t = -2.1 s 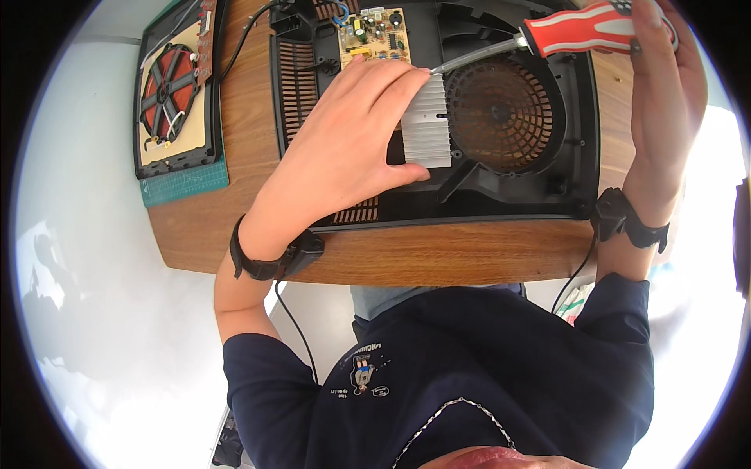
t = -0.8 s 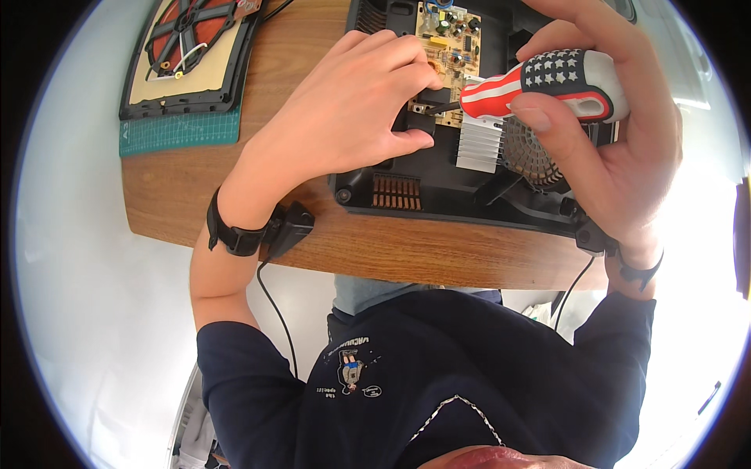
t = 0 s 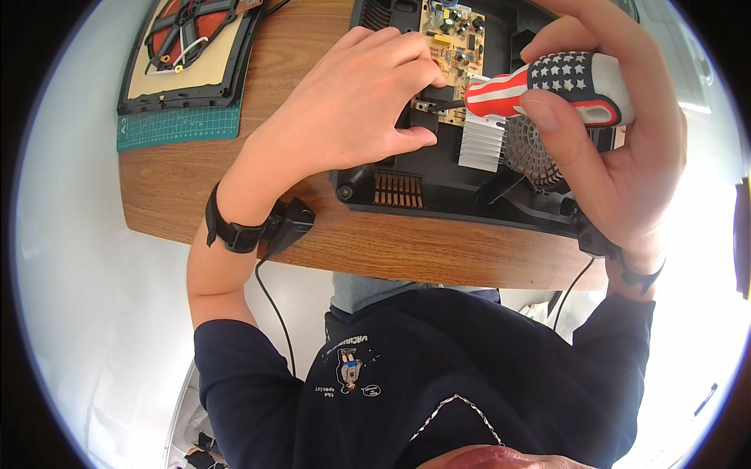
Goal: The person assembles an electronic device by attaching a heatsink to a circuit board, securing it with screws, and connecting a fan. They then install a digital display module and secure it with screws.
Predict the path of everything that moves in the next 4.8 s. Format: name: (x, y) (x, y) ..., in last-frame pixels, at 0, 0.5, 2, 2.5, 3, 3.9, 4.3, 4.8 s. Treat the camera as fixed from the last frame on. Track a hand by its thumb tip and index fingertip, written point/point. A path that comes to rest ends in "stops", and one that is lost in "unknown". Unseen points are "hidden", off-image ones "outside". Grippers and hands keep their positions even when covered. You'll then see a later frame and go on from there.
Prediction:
screwdriver with stars-and-stripes handle: (507, 93) (469, 81) (558, 58) (691, 137) (681, 105) (673, 109) stops
left hand: (416, 131)/(426, 82) (424, 128)/(430, 83) (422, 131)/(434, 81) (401, 53)/(394, 28) outside outside outside outside
right hand: (525, 93)/outside (503, 91)/outside (674, 71)/(652, 8) (694, 161)/(680, 124) (688, 127)/(669, 90) (682, 130)/(664, 93) stops

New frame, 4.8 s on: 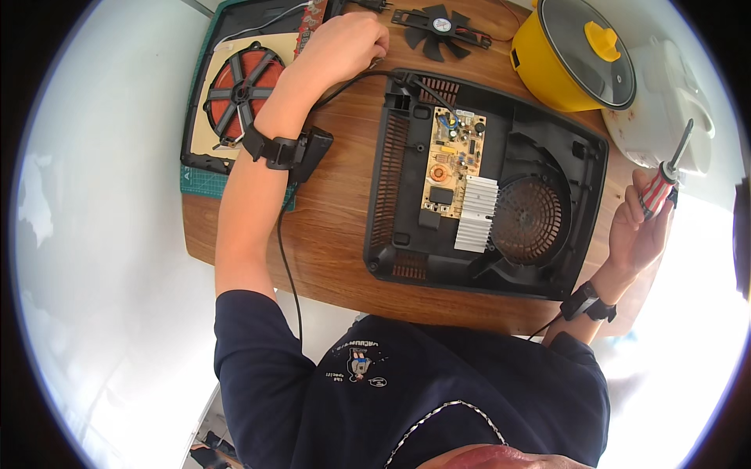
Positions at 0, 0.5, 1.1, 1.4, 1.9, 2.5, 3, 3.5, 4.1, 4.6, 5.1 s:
screwdriver with stars-and-stripes handle: (662, 184) (660, 180) (656, 182) (654, 179) (655, 181) (649, 194) (588, 223) (582, 228) (579, 227) (577, 232) (565, 258)
small silver screw: hidden hidden hidden hidden (375, 56) (407, 43) (494, 161) (500, 181) (492, 180) (484, 184) hidden
left hand: (380, 47)/(377, 46) (380, 49)/(374, 45) (353, 35)/(350, 35) (352, 46)/(349, 43) (368, 50)/(365, 46) (396, 42)/(397, 30) (478, 159)/(501, 132) (486, 179)/(507, 160) (472, 175)/(494, 162) (469, 180)/(493, 172) (492, 219)/(509, 212)
right hand: (668, 204)/(654, 170) (669, 204)/(650, 164) (665, 202)/(650, 165) (663, 198)/(646, 162) (664, 200)/(648, 167) (668, 220)/(655, 189) (632, 270)/(620, 235) (628, 269)/(613, 238) (628, 270)/(613, 236) (595, 273)/(620, 243) (561, 269)/(618, 230)

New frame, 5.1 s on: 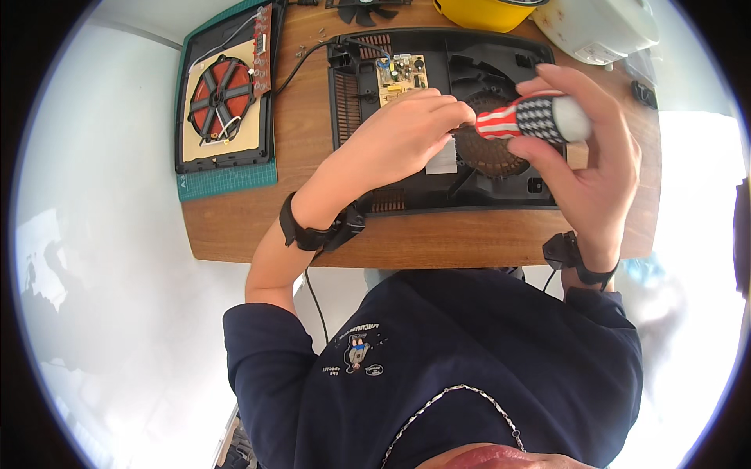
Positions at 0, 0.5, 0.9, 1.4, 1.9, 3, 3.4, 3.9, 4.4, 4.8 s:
screwdriver with stars-and-stripes handle: (507, 121) (480, 121) (481, 124) (480, 122) (480, 124) (475, 133) (473, 135) (473, 120) (470, 133) (484, 122)
left hand: (449, 135)/(461, 122) (452, 137)/(455, 126) (448, 136)/(451, 126) (453, 134)/(455, 127) (440, 127)/(449, 116) (388, 114)/(392, 109) (388, 125)/(391, 115) stops
right hand: (515, 139)/(541, 70) (475, 138)/(477, 72) (478, 142)/(482, 80) (475, 141)/(480, 81) (477, 145)/(476, 86) (499, 133)/(468, 85) (496, 134)/(460, 69) (503, 128)/(453, 61) (445, 154)/(418, 88) (497, 129)/(466, 76)

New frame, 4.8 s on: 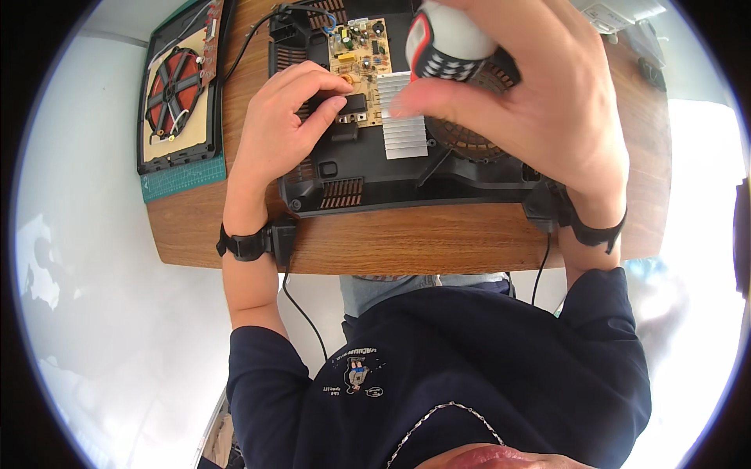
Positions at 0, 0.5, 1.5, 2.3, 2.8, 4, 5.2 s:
screwdriver with stars-and-stripes handle: (437, 59) (430, 73) (424, 85) (425, 80) (422, 71) (425, 66) (613, 49)
left hand: (338, 103)/(339, 91) (338, 103)/(339, 92) (341, 107)/(341, 93) (342, 110)/(342, 94) (356, 151)/(352, 98) (358, 147)/(355, 95) (333, 92)/(334, 78)
right hand: (465, 75)/outside (408, 86)/outside (425, 99)/(346, 38) (415, 84)/(347, 23) (434, 82)/outside (433, 77)/outside unknown

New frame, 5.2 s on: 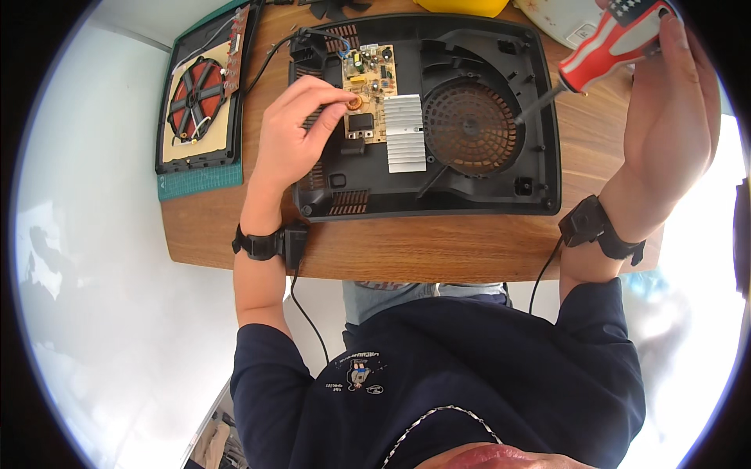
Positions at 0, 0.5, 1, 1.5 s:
screwdriver with stars-and-stripes handle: (587, 66) (596, 99) (605, 157) (591, 218)
left hand: (347, 109)/(349, 96) (327, 88)/(332, 83) (329, 92)/(333, 87) (332, 95)/(335, 91)

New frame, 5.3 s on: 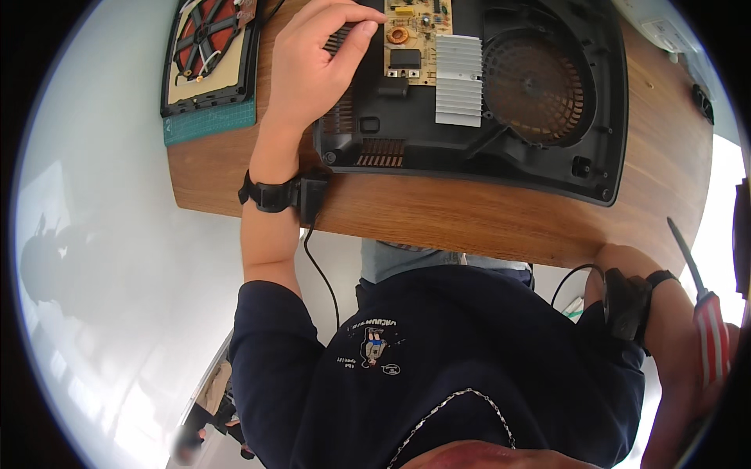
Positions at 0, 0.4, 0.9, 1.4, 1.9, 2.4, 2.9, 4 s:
screwdriver with stars-and-stripes handle: hidden (730, 238) (655, 183) (638, 189) (631, 195) (634, 181) (620, 177) (620, 147)
black cooling fan: hidden hidden outside outside outside outside outside (525, 84)
left hand: (378, 20)/(381, 14) (375, 18)/(381, 12) (370, 27)/(374, 17) (417, 178)/(449, 81) (424, 175)/(478, 100) outside outside (556, 51)/(508, 38)

